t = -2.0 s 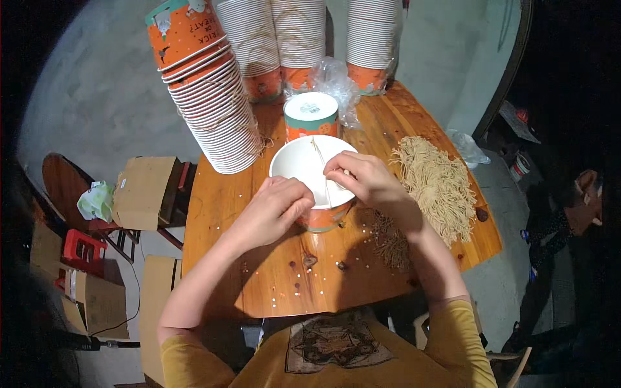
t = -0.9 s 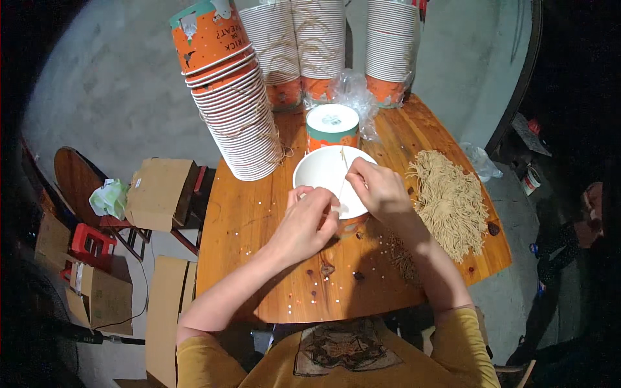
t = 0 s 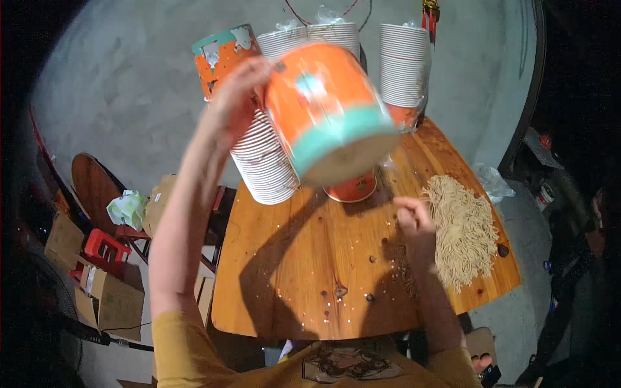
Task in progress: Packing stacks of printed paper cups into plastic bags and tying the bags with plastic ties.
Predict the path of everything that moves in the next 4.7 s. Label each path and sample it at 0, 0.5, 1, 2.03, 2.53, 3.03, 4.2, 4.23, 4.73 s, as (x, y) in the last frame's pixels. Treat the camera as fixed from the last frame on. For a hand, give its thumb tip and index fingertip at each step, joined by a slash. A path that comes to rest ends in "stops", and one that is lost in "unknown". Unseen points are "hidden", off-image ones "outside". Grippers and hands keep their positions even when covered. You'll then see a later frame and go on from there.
orange printed paper cup: (328, 114) (252, 4) outside (213, 5) (238, 24) (217, 21) (230, 57) (231, 60) (233, 65)
left hand: (267, 68)/(274, 70) (205, 15)/(198, 9) outside (189, 15)/(195, 12) (197, 35)/(204, 33) (190, 32)/(189, 32) (224, 39)/(198, 27) (227, 42)/(201, 30) (227, 58)/(188, 51)
right hand: (401, 208)/(397, 202) (377, 239)/(371, 239) (375, 244)/(369, 242) (375, 246)/(368, 244) (370, 247)/(363, 246) stops

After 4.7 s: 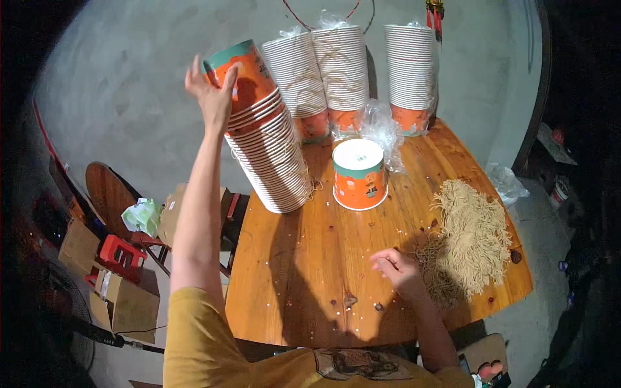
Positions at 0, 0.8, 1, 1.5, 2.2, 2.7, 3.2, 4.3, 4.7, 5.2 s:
orange printed paper cup: (240, 78) (235, 79) (235, 74) (236, 80) (234, 15) (251, 5) (312, 5) (226, 43) (234, 84) (235, 86)
short stack of nested orange cups: (252, 111) (246, 115) (246, 111) (249, 118) (233, 37) (250, 14) (311, 17) (231, 77) (245, 119) (246, 120)
left hand: (233, 71)/(194, 65) (234, 125)/(220, 122) (229, 119)/(217, 115) (236, 132)/(218, 120) (203, 42)/(192, 37) (220, 11)/(209, 8) (273, 15)/(284, 14) (203, 84)/(211, 76) (224, 125)/(219, 111) (225, 128)/(218, 112)
right hand: (380, 260)/(374, 259) (289, 119)/(283, 105) (288, 115)/(280, 102) (296, 119)/(289, 110) (280, 63)/(277, 51) (296, 29)/(302, 25) (346, 39)/(353, 29) (269, 87)/(274, 72) (286, 118)/(287, 106) (289, 123)/(289, 109)

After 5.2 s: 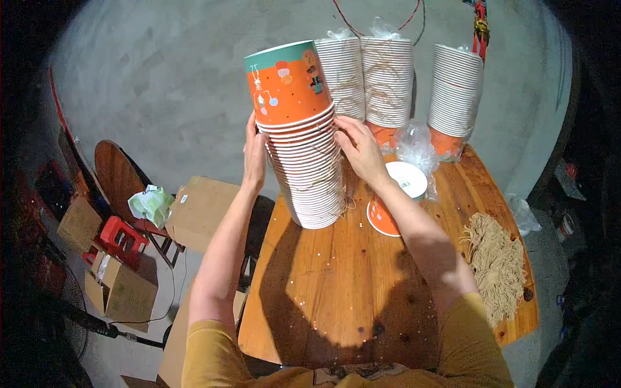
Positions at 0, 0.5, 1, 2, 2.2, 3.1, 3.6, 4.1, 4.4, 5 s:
orange printed paper cup: (400, 196) (402, 202) (404, 216) (402, 241) stops
piece of tan twine: hidden hidden hidden hidden hidden hidden (345, 344) (370, 335) (388, 328) (397, 296)
left hand: (264, 129)/(257, 109) (305, 213)/(303, 202) (365, 207)/(361, 197) (379, 272)/(393, 255) (367, 289)/(380, 274) (413, 307)/(415, 285) (324, 344)/(327, 345) (358, 345)/(363, 339) (372, 338)/(376, 331) (387, 298)/(393, 287)
right hand: (339, 135)/(338, 120) (399, 191)/(399, 178) (438, 223)/(434, 217) (460, 259)/(460, 256) (459, 264)/(457, 262) (426, 290)/(428, 281) (364, 347)/(360, 340) (367, 344)/(368, 327) (389, 333)/(388, 321) (406, 297)/(408, 299)

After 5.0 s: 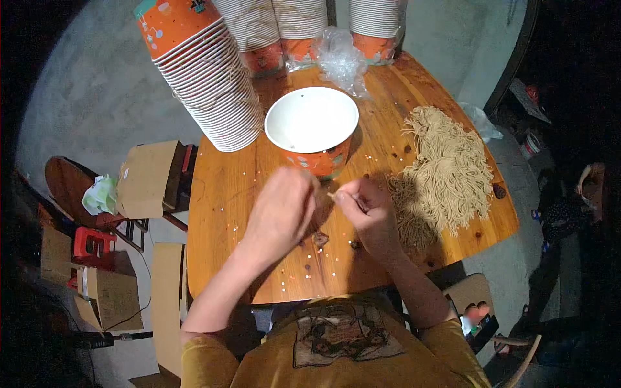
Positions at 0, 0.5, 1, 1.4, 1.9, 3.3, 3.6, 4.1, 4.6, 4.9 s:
orange printed paper cup: (313, 132) (299, 144) (298, 146) (302, 146) (301, 146) (303, 153) stops
piece of tan twine: (330, 195) (341, 160) (333, 159) (336, 167) (340, 162) (348, 164) (345, 149) (358, 153) (360, 155) (358, 150)
left hand: (315, 197)/(315, 180) (322, 162)/(330, 144) (323, 167)/(330, 145) (331, 170)/(335, 157) (335, 157)/(332, 158) (338, 145)/(340, 146) (347, 148)/(347, 148) (353, 156)/(352, 159) stops
right hand: (342, 194)/(345, 197) (345, 166)/(349, 165) (336, 163)/(342, 163) (339, 165)/(344, 164) (341, 165)/(344, 166) (368, 165)/(374, 169) (352, 150)/(357, 149) (347, 139)/(353, 142) (357, 144)/(358, 151) (355, 157)/(361, 165)

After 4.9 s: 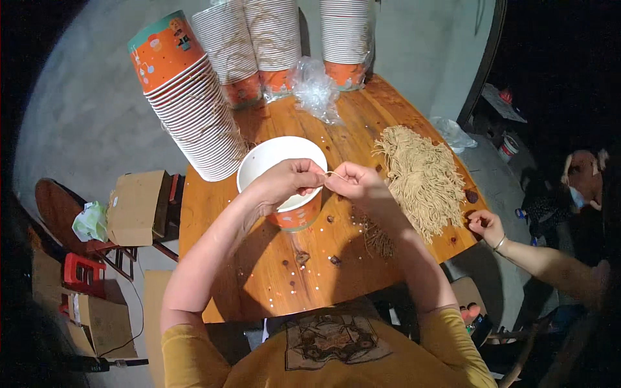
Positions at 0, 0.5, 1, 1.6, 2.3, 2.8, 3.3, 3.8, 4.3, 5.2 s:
left hand: (321, 181)/(323, 180) (319, 181)/(323, 172) (313, 181)/(316, 170) (311, 188)/(315, 177) (314, 180)/(310, 177) (315, 185)/(314, 168) (316, 181)/(312, 169) (319, 182)/(313, 171) (320, 181)/(313, 170) (315, 175)/(311, 167)
right hand: (326, 181)/(332, 187) (322, 190)/(323, 186) (327, 176)/(329, 177) (324, 178)/(329, 176) (324, 179)/(329, 176) (326, 178)/(331, 180) (328, 179)/(331, 173) (323, 178)/(327, 179) (328, 175)/(330, 174) (333, 171)/(330, 173)

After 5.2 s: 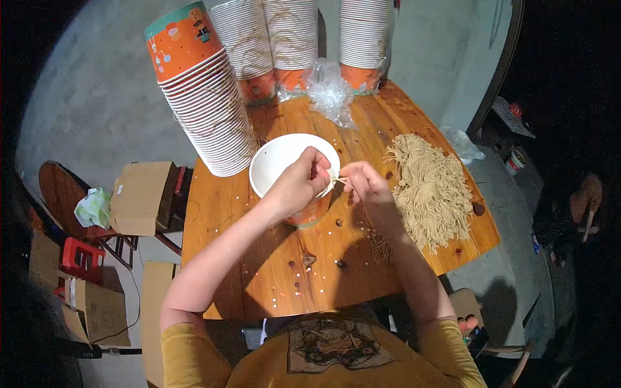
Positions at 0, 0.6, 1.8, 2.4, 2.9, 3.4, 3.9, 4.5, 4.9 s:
orange printed paper cup: (296, 178) (295, 176) (303, 176) (306, 182) (312, 181) (326, 184) (313, 185) (286, 176) (293, 176)
piece of tan twine: (337, 179) (337, 182) (340, 186) (304, 183) (308, 182) (308, 180) (308, 159) (353, 143) (360, 184)
left hand: (327, 178)/(323, 169) (325, 172)/(318, 163) (306, 210)/(299, 204) (303, 190)/(293, 186) (303, 212)/(297, 208) (290, 218)/(296, 208) (268, 194)/(276, 190) (249, 156)/(259, 144) (363, 205)/(365, 210)
right hand: (346, 175)/(343, 177) (341, 183)/(349, 176) (352, 180)/(353, 178) (310, 177)/(312, 174) (321, 167)/(323, 168) (325, 167)/(322, 165) (338, 140)/(329, 140) (433, 155)/(422, 126) (394, 181)/(351, 166)

